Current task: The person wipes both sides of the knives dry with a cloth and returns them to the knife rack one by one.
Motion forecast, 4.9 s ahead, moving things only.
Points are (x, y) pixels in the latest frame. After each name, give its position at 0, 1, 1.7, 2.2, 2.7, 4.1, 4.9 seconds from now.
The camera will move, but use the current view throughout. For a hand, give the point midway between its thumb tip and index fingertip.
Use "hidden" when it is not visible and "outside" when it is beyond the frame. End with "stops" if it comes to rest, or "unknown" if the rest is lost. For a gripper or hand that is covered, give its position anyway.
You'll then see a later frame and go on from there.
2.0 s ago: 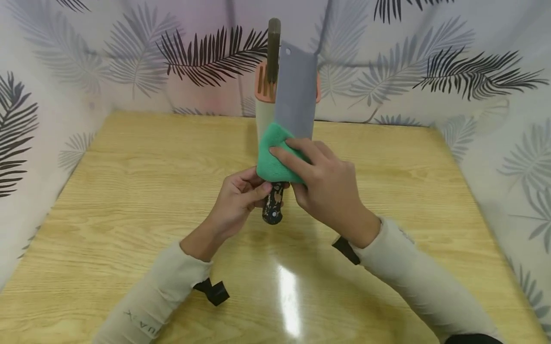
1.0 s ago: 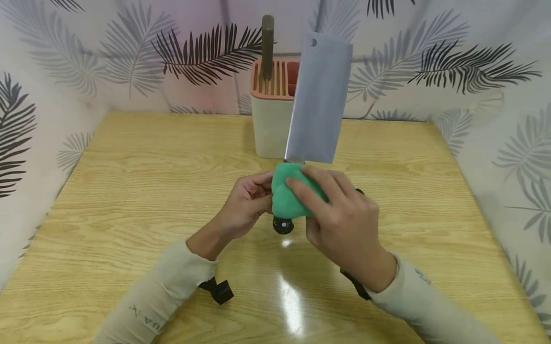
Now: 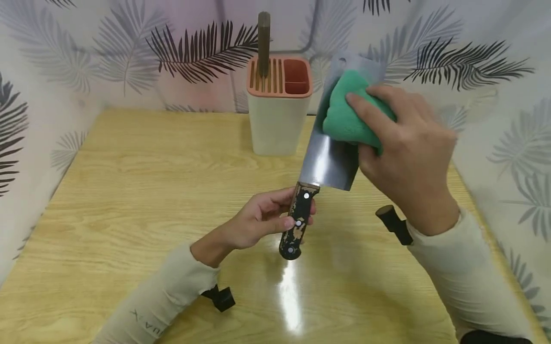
steel cleaver with worn black handle: (331, 160) (309, 130) (315, 155) (308, 131) (316, 155) (310, 137) (317, 144)
green cloth with black trim: (353, 113) (304, 152) (328, 85) (300, 155) (355, 97) (324, 117) (340, 122)
left hand: (305, 203) (290, 193) (300, 203) (294, 193) (298, 206) (299, 180) (311, 184)
right hand: (346, 128) (290, 155) (317, 98) (294, 149) (338, 79) (324, 119) (339, 111)

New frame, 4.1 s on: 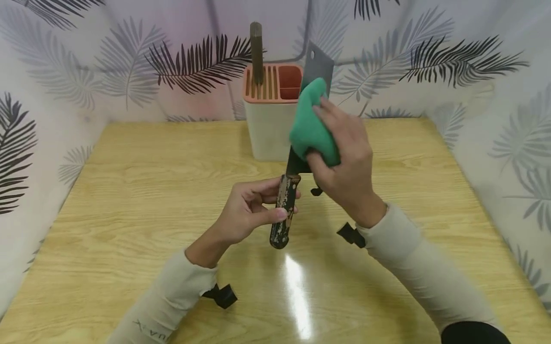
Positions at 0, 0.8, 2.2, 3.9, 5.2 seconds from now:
steel cleaver with worn black handle: (301, 148) (308, 156) (277, 141) (295, 170) (301, 171)
green cloth with black trim: (313, 129) (331, 133) (300, 153) hidden (309, 101)
left hand: (291, 192) (303, 195) (295, 196) (307, 218) (301, 216)
right hand: (314, 131) (329, 123) (295, 159) unknown

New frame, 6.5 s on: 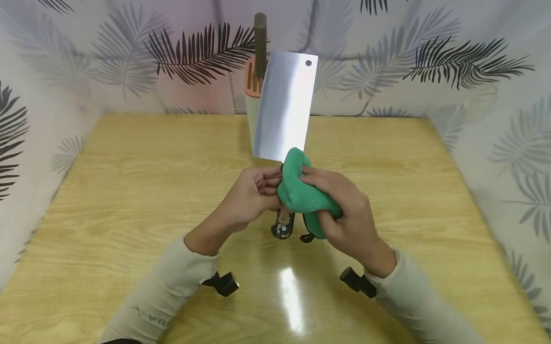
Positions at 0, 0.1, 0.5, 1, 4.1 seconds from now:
steel cleaver with worn black handle: (282, 134) (282, 133) (277, 133) (291, 137) (293, 135)
green cloth with black trim: (306, 191) (306, 198) (293, 241) (305, 212) hidden
left hand: (291, 184) (289, 184) (293, 180) (296, 188) (302, 201)
right hand: (309, 185) (310, 192) (298, 231) (314, 205) unknown

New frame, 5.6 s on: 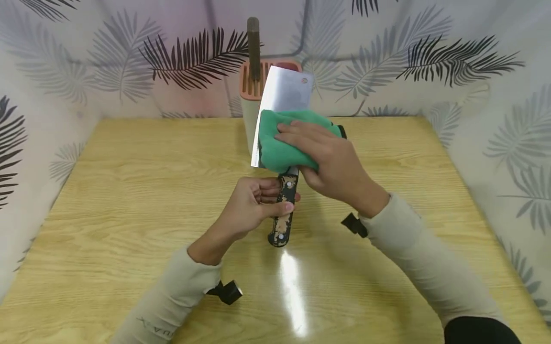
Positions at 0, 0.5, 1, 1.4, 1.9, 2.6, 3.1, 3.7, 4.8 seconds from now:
steel cleaver with worn black handle: (277, 141) (293, 133) (293, 123) (281, 116) (289, 115) (289, 119) (288, 110) (279, 99) (266, 95)
green cloth with black trim: (291, 140) (308, 188) (302, 228) (297, 223) (328, 238) (332, 245) stops
left hand: (296, 197) (296, 187) (302, 177) (296, 170) (304, 170) (307, 164) (302, 151) (291, 133) (271, 120)
right hand: (293, 142) (306, 190) (294, 233) (290, 230) (323, 235) (323, 173) (299, 88) (297, 81) (297, 81)

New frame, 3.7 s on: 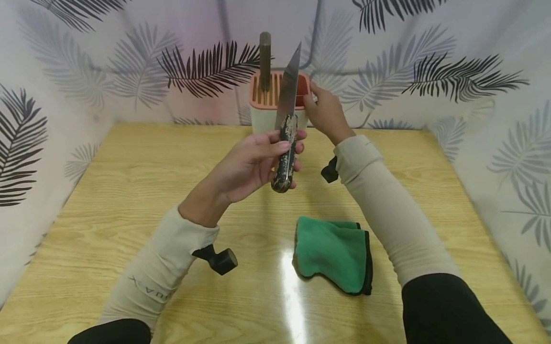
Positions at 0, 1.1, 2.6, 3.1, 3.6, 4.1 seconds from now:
steel cleaver with worn black handle: (287, 108) (275, 103) (269, 93) (282, 54) (275, 45) (273, 53)
left hand: (297, 141) (278, 128) (283, 82) (301, 67) (286, 29) (287, 20)

